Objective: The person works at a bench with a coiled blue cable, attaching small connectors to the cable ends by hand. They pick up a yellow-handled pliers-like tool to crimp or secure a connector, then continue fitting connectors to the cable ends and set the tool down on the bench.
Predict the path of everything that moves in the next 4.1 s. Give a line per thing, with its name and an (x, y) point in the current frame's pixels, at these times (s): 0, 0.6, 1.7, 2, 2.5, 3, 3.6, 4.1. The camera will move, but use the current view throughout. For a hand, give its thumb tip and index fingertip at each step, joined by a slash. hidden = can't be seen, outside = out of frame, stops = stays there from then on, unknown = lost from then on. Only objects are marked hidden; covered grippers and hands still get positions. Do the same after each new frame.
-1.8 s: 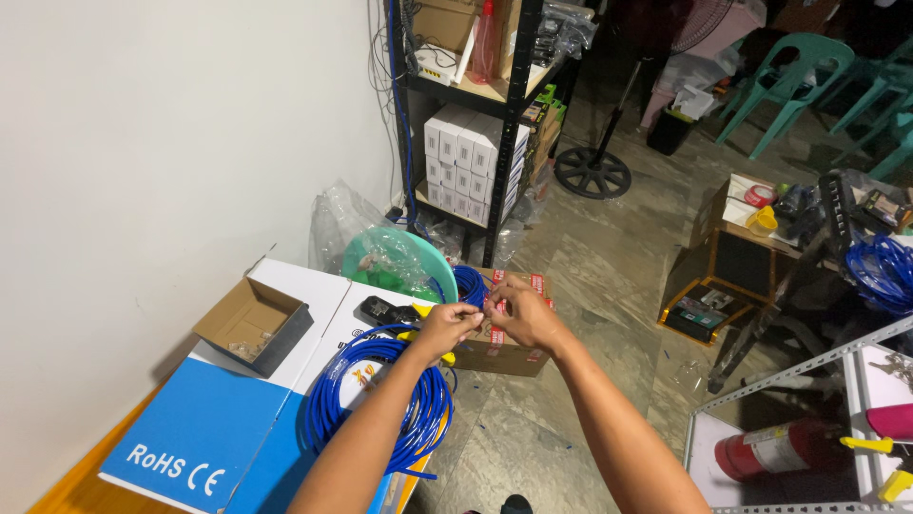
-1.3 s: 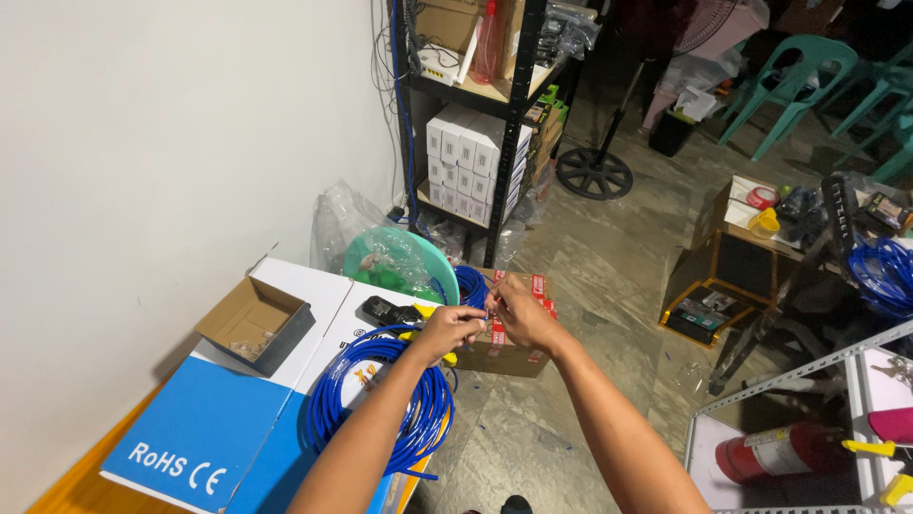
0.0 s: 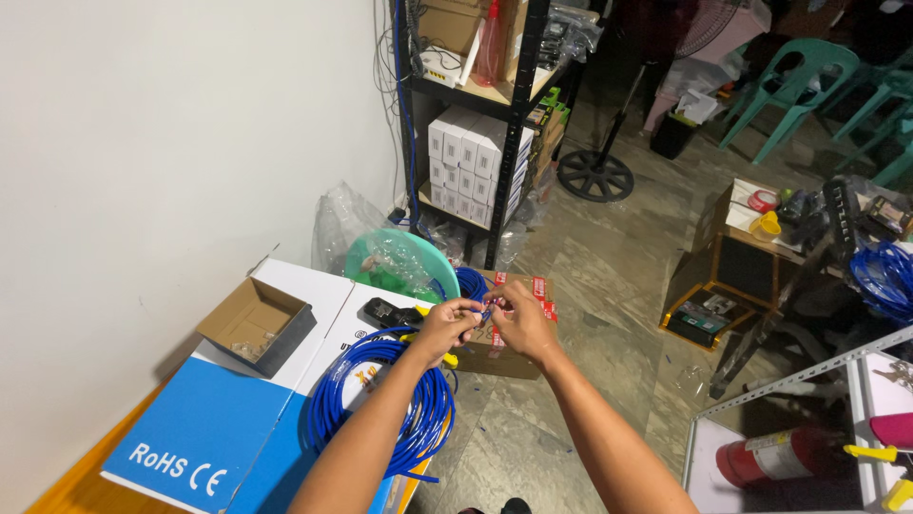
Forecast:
right hand: (493, 308)/(488, 296) (493, 312)/(486, 298) (487, 302)/(488, 300) (488, 302)/(485, 308) (487, 305)/(481, 299) (489, 309)/(487, 301) (487, 316)/(486, 320) (479, 308)/(481, 305)

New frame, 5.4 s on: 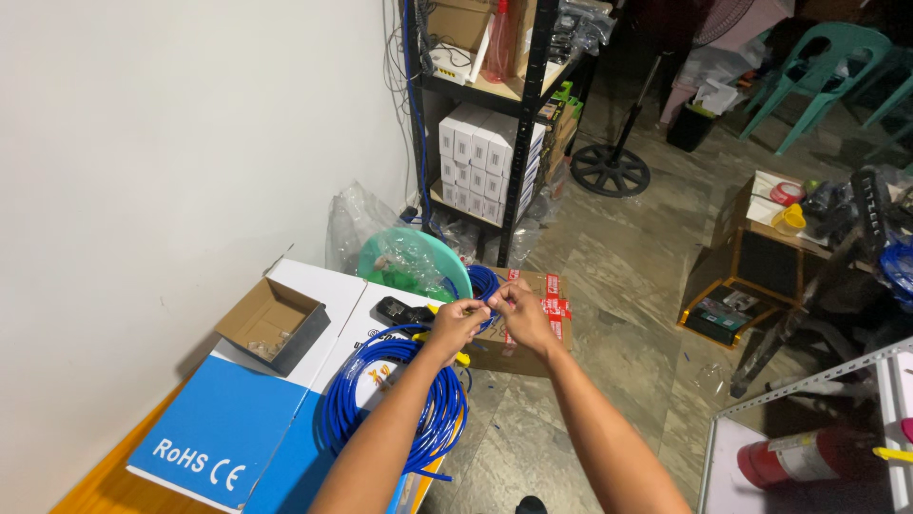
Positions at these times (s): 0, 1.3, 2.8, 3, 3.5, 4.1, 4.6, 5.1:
right hand: (491, 299)/(495, 303) (490, 301)/(482, 300) (511, 295)/(504, 291) (505, 307)/(509, 306) (517, 288)/(516, 288) (512, 296)/(507, 288) (493, 308)/(492, 307) (496, 304)/(495, 303)

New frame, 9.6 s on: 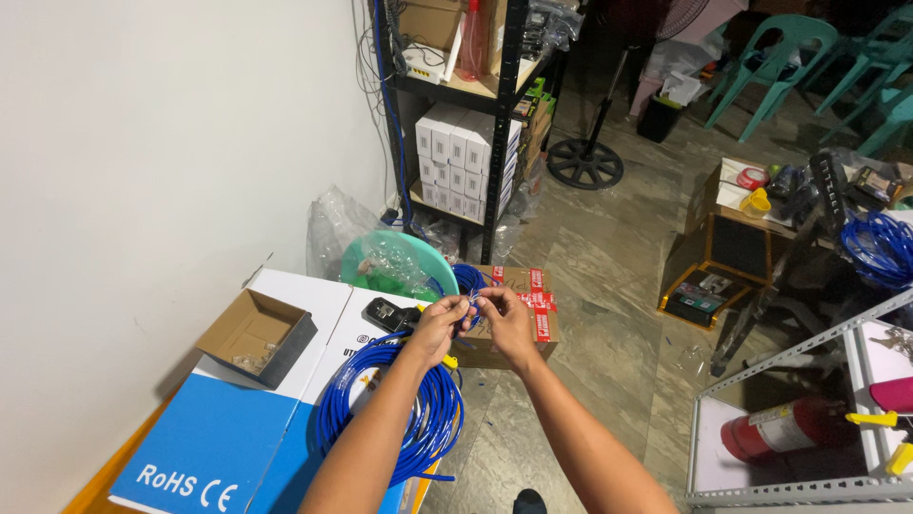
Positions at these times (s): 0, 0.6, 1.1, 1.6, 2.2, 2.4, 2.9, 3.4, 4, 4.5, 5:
left hand: (464, 302)/(471, 303) (465, 303)/(469, 300) (464, 302)/(470, 303) (470, 306)/(473, 304) (475, 309)/(476, 301) (478, 311)/(478, 303) (478, 310)/(479, 304) (480, 304)/(480, 299) (476, 276)/(475, 273) (471, 295)/(471, 290) (472, 296)/(476, 289)
right hand: (481, 300)/(482, 293) (478, 304)/(480, 301) (483, 304)/(479, 299) (482, 302)/(485, 298) (492, 300)/(487, 297) (486, 303)/(486, 298) (497, 297)/(497, 292) (491, 292)/(490, 290) (485, 272)/(481, 271) (482, 282)/(477, 277) (491, 285)/(490, 277)

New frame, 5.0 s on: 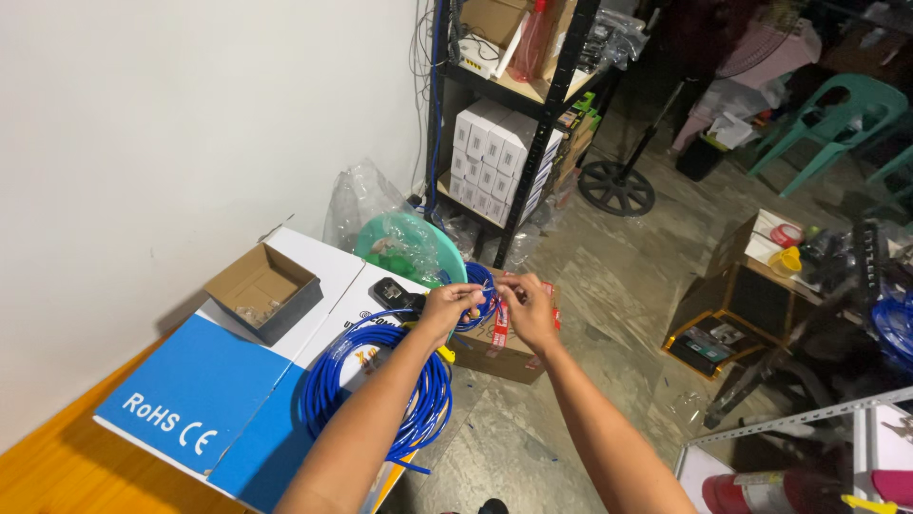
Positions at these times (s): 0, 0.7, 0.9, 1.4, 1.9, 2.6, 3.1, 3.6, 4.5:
right hand: (500, 288)/(500, 281) (501, 297)/(503, 293) (498, 293)/(500, 288) (494, 296)/(503, 286) (490, 292)/(489, 290) (487, 293)/(490, 293) (508, 283)/(509, 282) (490, 295)/(490, 294) (492, 294)/(489, 297)

